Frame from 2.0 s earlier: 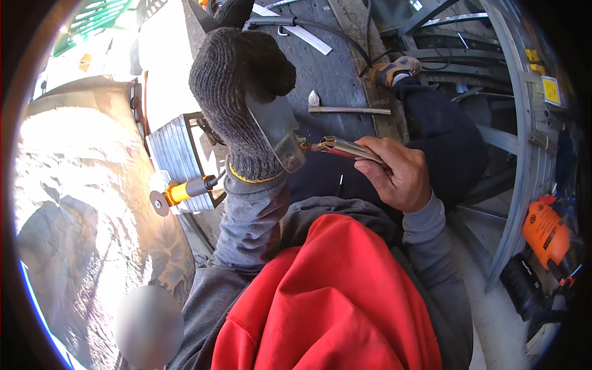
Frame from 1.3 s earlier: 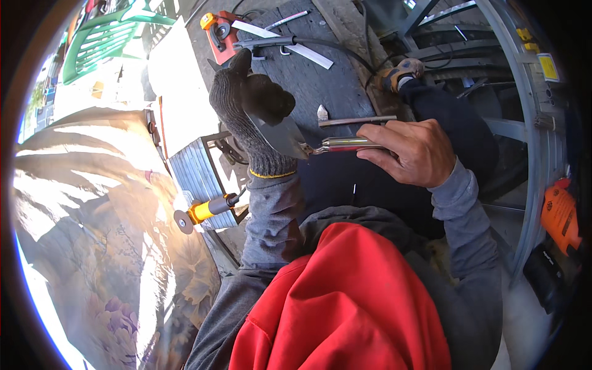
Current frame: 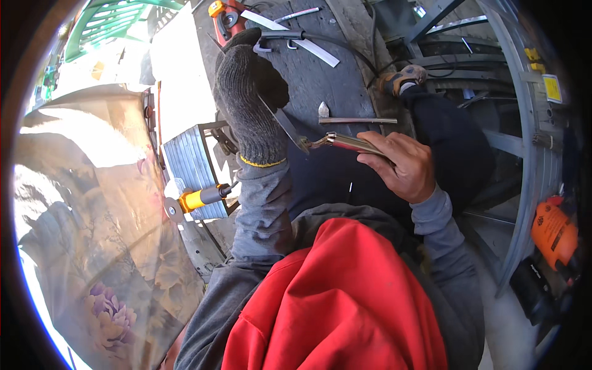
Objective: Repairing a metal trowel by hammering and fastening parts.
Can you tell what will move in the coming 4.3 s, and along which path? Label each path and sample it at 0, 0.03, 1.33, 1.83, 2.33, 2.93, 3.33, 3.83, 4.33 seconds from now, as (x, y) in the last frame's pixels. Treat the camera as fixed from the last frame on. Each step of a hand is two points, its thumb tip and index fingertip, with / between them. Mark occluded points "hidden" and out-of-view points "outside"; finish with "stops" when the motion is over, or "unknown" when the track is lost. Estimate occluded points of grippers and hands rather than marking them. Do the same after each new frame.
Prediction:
metal trowel with shiny tubular handle: (298, 140) (297, 139) (300, 141) (303, 136) (324, 112) (333, 121) (333, 125) stops
left hand: (253, 54)/(249, 36) (244, 59)/(247, 38) (227, 87)/(239, 62) (226, 93)/(251, 63) (264, 81)/(287, 50) (271, 86)/(285, 64) (273, 100)/(289, 65) (264, 87)/(293, 64) (263, 85)/(293, 64)
right hand: (364, 157)/(365, 133) (364, 158)/(365, 134) (369, 160)/(372, 138) (372, 160)/(376, 139) (377, 168)/(374, 164) (382, 177)/(383, 158) (380, 179)/(382, 161) stops

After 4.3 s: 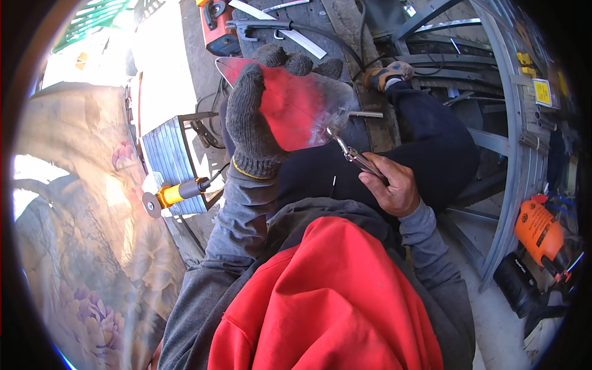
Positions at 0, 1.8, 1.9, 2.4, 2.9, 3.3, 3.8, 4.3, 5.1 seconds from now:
metal trowel with shiny tubular handle: (317, 121) (302, 105) (292, 114) (292, 112) (347, 104) (324, 111) (335, 107) (343, 119) (339, 88)
left hand: (246, 73)/(279, 52) (215, 62)/(254, 36) (195, 56)/(252, 31) (214, 38)/(274, 20) (204, 36)/(265, 18) (223, 13)/(284, 2) outside/(337, 8) outside/(364, 11) (306, 48)/(314, 23)
right hand: (361, 176)/(364, 155) (323, 184)/(327, 149) (315, 190)/(320, 151) (306, 198)/(315, 155) (323, 192)/(327, 153) (313, 201)/(319, 154) (307, 207)/(316, 161) (305, 212)/(314, 162) (333, 177)/(326, 153)

